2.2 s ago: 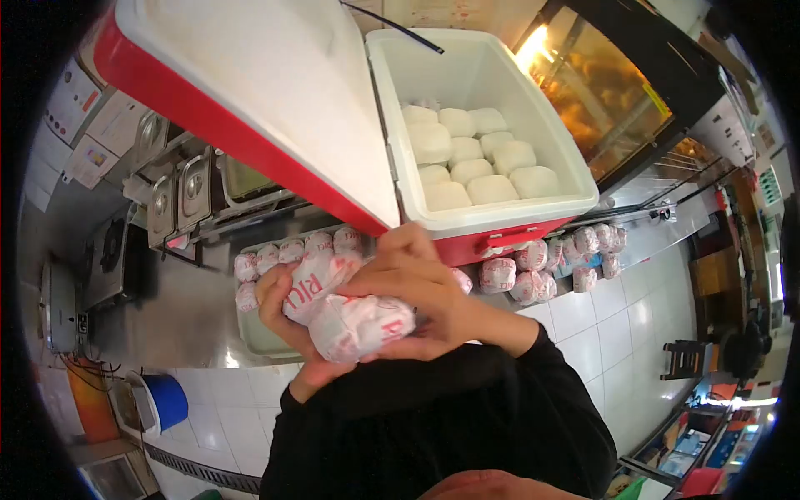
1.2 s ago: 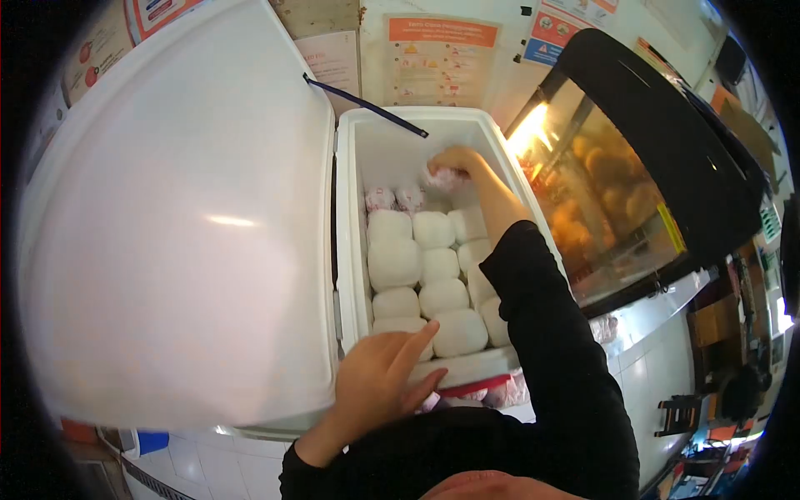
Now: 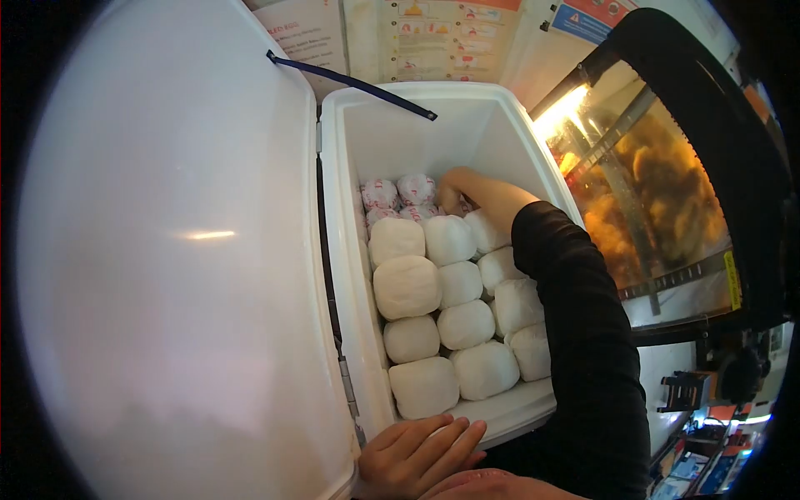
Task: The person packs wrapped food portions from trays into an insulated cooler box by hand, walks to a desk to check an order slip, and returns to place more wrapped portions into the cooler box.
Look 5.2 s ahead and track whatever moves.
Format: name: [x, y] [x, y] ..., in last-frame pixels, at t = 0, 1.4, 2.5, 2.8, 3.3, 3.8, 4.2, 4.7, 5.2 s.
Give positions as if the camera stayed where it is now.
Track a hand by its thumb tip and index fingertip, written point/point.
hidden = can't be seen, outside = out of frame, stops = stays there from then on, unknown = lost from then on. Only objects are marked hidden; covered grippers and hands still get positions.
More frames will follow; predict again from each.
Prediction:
paper-wrapped rice portion: hidden hidden hidden hidden [475, 183] [455, 191] [455, 195] hidden hidden
paper-wrapped rice portion: [261, 466] [261, 466] outside outside [459, 167] [455, 210] [457, 208] hidden hidden
left hand: [473, 450]/[474, 428] [283, 411]/[257, 400] outside outside [481, 450]/[483, 416] [480, 455]/[477, 426] [479, 458]/[485, 427] [413, 498]/outside [252, 377]/[239, 352]
right hand: [462, 220]/[464, 216] outside outside outside [477, 174]/[461, 160] [458, 192]/[460, 193] [441, 183]/[441, 173] [450, 162]/[430, 150] [496, 298]/[432, 236]

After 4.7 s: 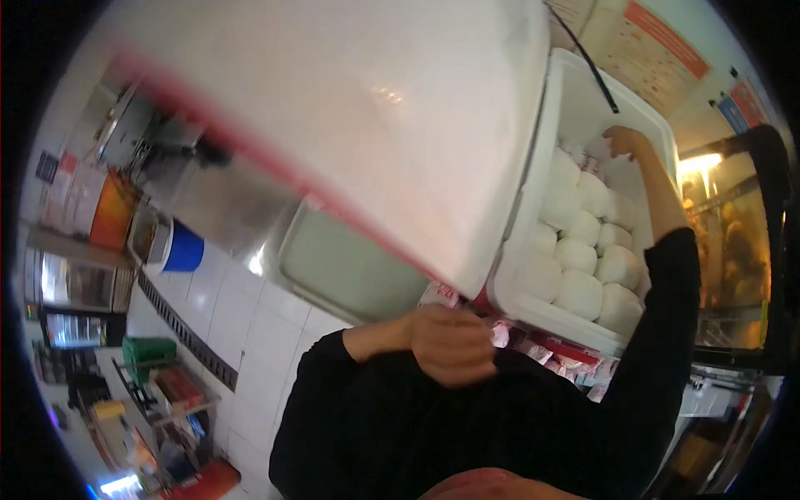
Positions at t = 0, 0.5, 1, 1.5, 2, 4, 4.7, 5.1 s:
paper-wrapped rice portion: [319, 198] [319, 198] [319, 198] [330, 207] [407, 412] [564, 142] hidden hidden
paper-wrapped rice portion: hidden [345, 207] [376, 328] [400, 355] [446, 481] [578, 156] hidden hidden
paper-wrapped rice portion: [368, 217] [368, 217] [368, 217] [368, 217] [368, 217] [368, 217] [365, 240] [418, 327]
left hand: [481, 361]/[482, 358] [344, 216]/[349, 189] [394, 331]/[343, 280] [340, 213]/[324, 197] [447, 407]/[398, 315] [459, 316]/[457, 303] [379, 240]/[362, 220] [382, 226]/[370, 207]
right hand: [611, 151]/[599, 135] [654, 191]/[639, 138] [365, 344]/[392, 284] [403, 369]/[418, 317] [421, 473]/[437, 435] [564, 141]/[555, 125] [455, 380]/[445, 335] [408, 336]/[433, 290]

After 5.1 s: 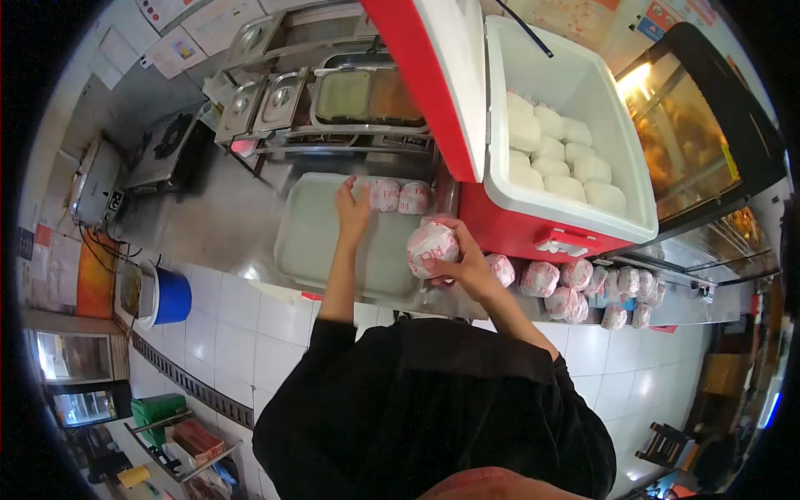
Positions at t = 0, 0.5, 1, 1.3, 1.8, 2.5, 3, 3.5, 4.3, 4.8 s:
paper-wrapped rice portion: [432, 249] [438, 255] [596, 270] [625, 80] [535, 51] [513, 97] [515, 96] [516, 98] [508, 93] [508, 93]
paper-wrapped rice portion: [384, 195] [378, 212] [530, 209] [576, 83] [524, 55] [505, 78] stops
paper-wrapped rice portion: [414, 197] [414, 197] hidden hidden hidden hidden hidden hidden [387, 238] [588, 35]
left hand: [373, 187]/[356, 178] [396, 218]/[374, 198] [523, 319]/[480, 165] [606, 197]/[521, 86] [584, 192]/[574, 121] [581, 189]/[584, 141] [577, 188]/[584, 146] [488, 257]/[488, 247] [420, 183]/[341, 186] [460, 243]/[427, 230]
right hand: [425, 262]/[436, 218] [438, 269]/[434, 226] [576, 302]/[587, 219] [626, 119]/[574, 50] [530, 47]/[530, 41] [508, 72]/[505, 69] [511, 83]/[515, 70] [513, 96]/[500, 79] [493, 241]/[466, 127] [590, 57]/[572, 32]

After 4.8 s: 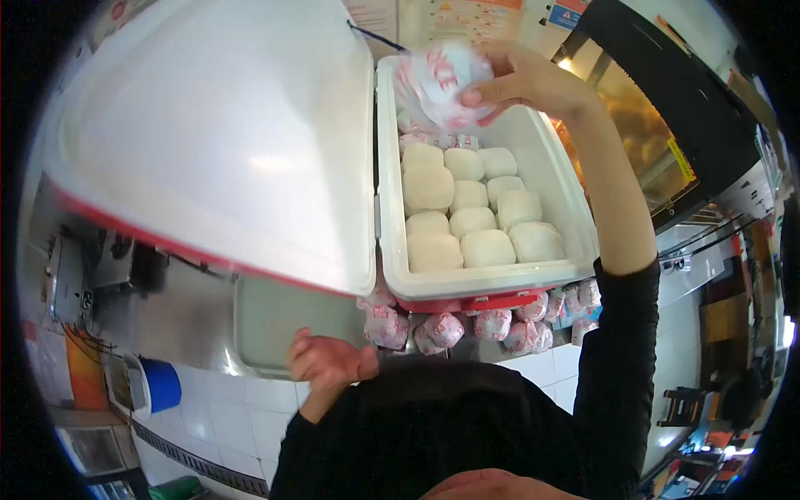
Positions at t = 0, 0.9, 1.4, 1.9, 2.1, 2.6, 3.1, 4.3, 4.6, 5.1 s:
paper-wrapped rice portion: [444, 85] [448, 140] stops
paper-wrapped rice portion: [385, 326] hidden hidden [347, 333] [278, 366] [461, 110] [453, 126] [445, 128] stops
paper-wrapped rice portion: [376, 297] [376, 297] [376, 297] [376, 297] [376, 297] [376, 297] [376, 297] [385, 355] [393, 340] [372, 349]
left hand: [376, 340]/[326, 354] [396, 334]/[373, 304] [394, 335]/[368, 305] [365, 334]/[318, 315] [317, 346]/[219, 374] [389, 345]/[324, 389] [382, 325]/[353, 299] [381, 351]/[371, 348] [337, 360]/[289, 333] [345, 361]/[349, 323]
right hand: [465, 104]/[445, 70] [453, 150]/[444, 135] [438, 147]/[443, 140] [452, 111]/[469, 107] [447, 123]/[452, 105] [454, 105]/[452, 80] [448, 112]/[456, 117] [399, 381]/[398, 325] [376, 372]/[400, 318] [362, 372]/[372, 328]

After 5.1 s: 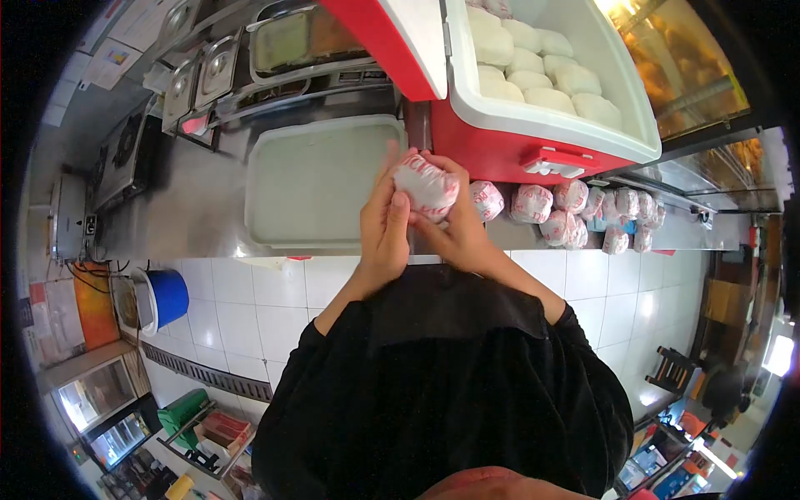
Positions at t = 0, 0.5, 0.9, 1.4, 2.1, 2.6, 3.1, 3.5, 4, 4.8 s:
paper-wrapped rice portion: [426, 186] [660, 169] outside [524, 13] [526, 16] stops
paper-wrapped rice portion: [428, 197] [430, 196] [433, 200] [352, 212] [560, 132] outside [529, 25] [528, 36] hidden hidden
pair of paper-wrapped rice portions: [484, 200] [484, 200] [484, 200] [484, 200] [484, 200] [484, 200] [484, 200] [484, 200] [484, 200] [470, 212]
left hand: [397, 190]/[402, 150] [438, 212]/[420, 178] [439, 209]/[429, 178] [370, 228]/[347, 188] [555, 151]/[576, 103] [447, 138]/[389, 145] [313, 163]/[287, 158] [321, 176]/[297, 169] [467, 213]/[455, 183] [462, 226]/[460, 192]
right hand: [411, 214]/[432, 156] [642, 186]/[643, 111] outside [529, 16]/[528, 16] [645, 9]/outside outside [530, 32]/[523, 27] [531, 40]/[537, 42] [644, 17]/[641, 17] [471, 226]/[493, 191]

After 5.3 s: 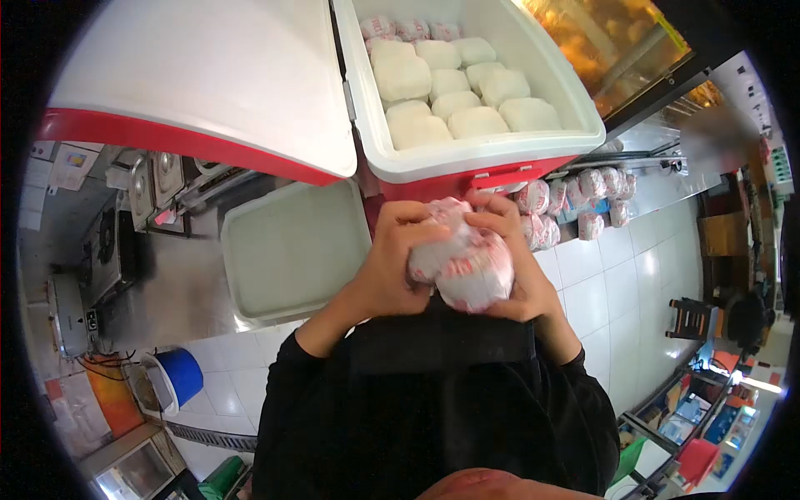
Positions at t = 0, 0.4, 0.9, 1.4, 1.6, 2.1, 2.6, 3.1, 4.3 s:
pair of paper-wrapped rice portions: [460, 256] [500, 62] [427, 18] [416, 31] stops
paper-wrapped rice portion: [495, 216] [495, 216] [495, 216] [495, 216] [495, 216] [495, 216] [494, 217] [512, 251] [459, 37]
left hand: [435, 265]/[446, 231] [477, 150]/[464, 65] [359, 241]/[361, 232] [335, 254]/[322, 242] [334, 263]/[321, 255] [455, 242]/[454, 217] [502, 214]/[491, 204] [508, 278]/[510, 226] [340, 243]/[325, 239]
right hand: [471, 302]/[464, 206] [508, 110]/outside [437, 18]/[426, 17] [416, 26]/[412, 26] [405, 33]/[416, 33] [452, 16]/outside [498, 236]/[512, 207] [504, 264]/[534, 207] [463, 27]/[461, 32]

